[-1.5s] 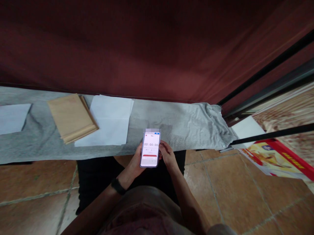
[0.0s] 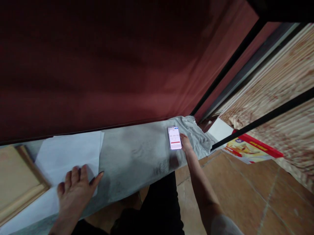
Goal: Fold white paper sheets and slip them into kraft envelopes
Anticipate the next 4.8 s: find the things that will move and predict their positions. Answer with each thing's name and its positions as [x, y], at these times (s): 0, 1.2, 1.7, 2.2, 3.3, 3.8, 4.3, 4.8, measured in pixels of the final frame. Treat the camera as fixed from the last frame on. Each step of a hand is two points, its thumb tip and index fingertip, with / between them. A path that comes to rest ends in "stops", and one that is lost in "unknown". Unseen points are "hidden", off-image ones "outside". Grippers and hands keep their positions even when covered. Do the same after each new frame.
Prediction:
white paper sheet: [71, 164] [71, 164] [70, 167] [79, 167] [131, 164] [134, 157] stops
right hand: [177, 133]/[176, 136] [150, 155]/[151, 146] [150, 155]/[151, 147] [150, 155]/[151, 147] [143, 155]/[142, 154] [138, 159]/[137, 149] [143, 159]/[144, 148] [136, 164]/[136, 154]

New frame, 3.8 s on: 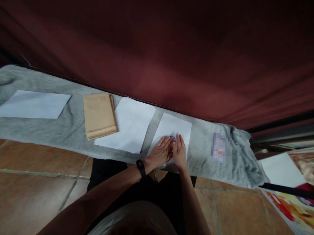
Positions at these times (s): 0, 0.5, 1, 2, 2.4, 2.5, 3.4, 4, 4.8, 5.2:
left hand: [173, 155]/[174, 143] [170, 156]/[170, 141] [168, 144]/[171, 135] [166, 125]/[165, 117] [162, 149]/[162, 138] [163, 155]/[164, 144] [156, 161]/[162, 155] [152, 159]/[159, 158] [146, 151]/[157, 150] [151, 146]/[157, 144]
right hand: [176, 145]/[177, 136] [178, 147]/[183, 138] [171, 148]/[174, 139] [182, 132]/[188, 127] [172, 148]/[175, 139] [172, 153]/[175, 144] [179, 171]/[180, 157] [190, 166]/[181, 156] [186, 168]/[181, 158] [188, 158]/[183, 152]

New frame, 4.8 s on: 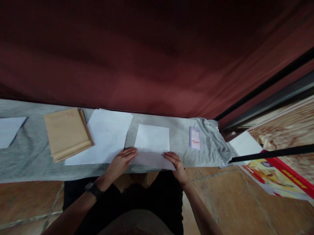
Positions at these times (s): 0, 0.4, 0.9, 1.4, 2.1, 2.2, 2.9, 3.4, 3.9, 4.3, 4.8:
white paper sheet: [152, 148] [152, 142] [154, 137] [152, 139] stops
left hand: [128, 158]/[139, 154] [132, 151]/[138, 149] [136, 143]/[136, 146] [135, 144]/[135, 142] [148, 140]/[146, 131] [147, 140]/[145, 130] [155, 141]/[155, 132] [147, 141]/[149, 132] [144, 139]/[142, 130] [155, 141]/[154, 132] [150, 141]/[148, 132]
right hand: [170, 163]/[163, 156] [169, 154]/[165, 150] [169, 146]/[167, 148] [169, 146]/[170, 141] [154, 138]/[157, 131] [157, 138]/[161, 131] [163, 140]/[168, 133] [149, 137]/[151, 131] [162, 139]/[166, 132] stops

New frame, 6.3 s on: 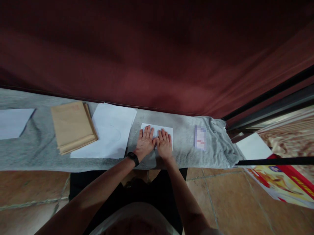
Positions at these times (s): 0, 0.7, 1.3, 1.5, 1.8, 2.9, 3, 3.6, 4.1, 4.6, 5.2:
left hand: [154, 139]/[153, 129] [161, 137]/[159, 129] [148, 136]/[144, 126] [147, 139]/[143, 129] [144, 138]/[142, 130] [141, 140]/[139, 134] [141, 140]/[139, 134] [141, 139]/[140, 131] [153, 138]/[152, 130] [150, 138]/[145, 128] [153, 146]/[155, 136]
right hand: [158, 139]/[159, 131] [161, 139]/[161, 131] [159, 139]/[161, 131] [159, 139]/[161, 131] [159, 139]/[161, 131] [167, 146]/[171, 138] [164, 146]/[168, 138] [157, 140]/[159, 132] [157, 137]/[160, 129] [167, 138]/[171, 131] [155, 144]/[155, 135]

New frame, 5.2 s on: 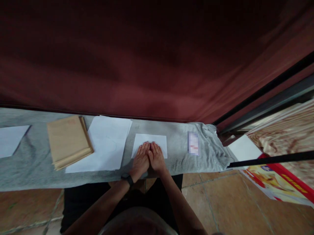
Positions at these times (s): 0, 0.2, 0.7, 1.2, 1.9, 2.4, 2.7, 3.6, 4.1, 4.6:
left hand: [148, 155]/[151, 145] [145, 158]/[145, 147] [144, 161]/[143, 149] [144, 162]/[143, 150] [147, 147]/[148, 138] [145, 145]/[141, 137] [147, 149]/[145, 139] [146, 159]/[144, 148] [146, 160]/[147, 148] [148, 160]/[156, 152]
right hand: [150, 153]/[151, 144] [154, 157]/[156, 147] [159, 156]/[162, 147] [158, 159]/[162, 149] [151, 145]/[153, 138] [160, 145]/[165, 139] [162, 148]/[166, 141] [167, 152]/[168, 146] [163, 152]/[163, 154] [161, 160]/[161, 158]

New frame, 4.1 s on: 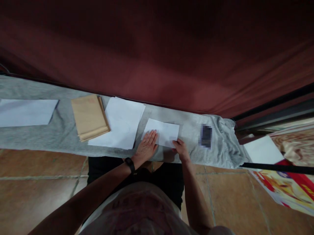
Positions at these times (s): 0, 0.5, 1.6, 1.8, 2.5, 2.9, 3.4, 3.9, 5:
left hand: [156, 145]/[158, 134] [158, 146]/[166, 139] [158, 143]/[157, 145] [160, 145]/[163, 146] [155, 145]/[157, 135] [153, 144]/[151, 133] [158, 138]/[161, 128] [156, 134]/[155, 124] [157, 135]/[155, 126]
right hand: [173, 140]/[172, 142] [170, 148]/[171, 145] [172, 138]/[172, 135] [173, 138]/[173, 134] [157, 143]/[160, 134] [166, 144]/[171, 136] [160, 136]/[162, 129] [163, 135]/[168, 128] [167, 134]/[171, 128]

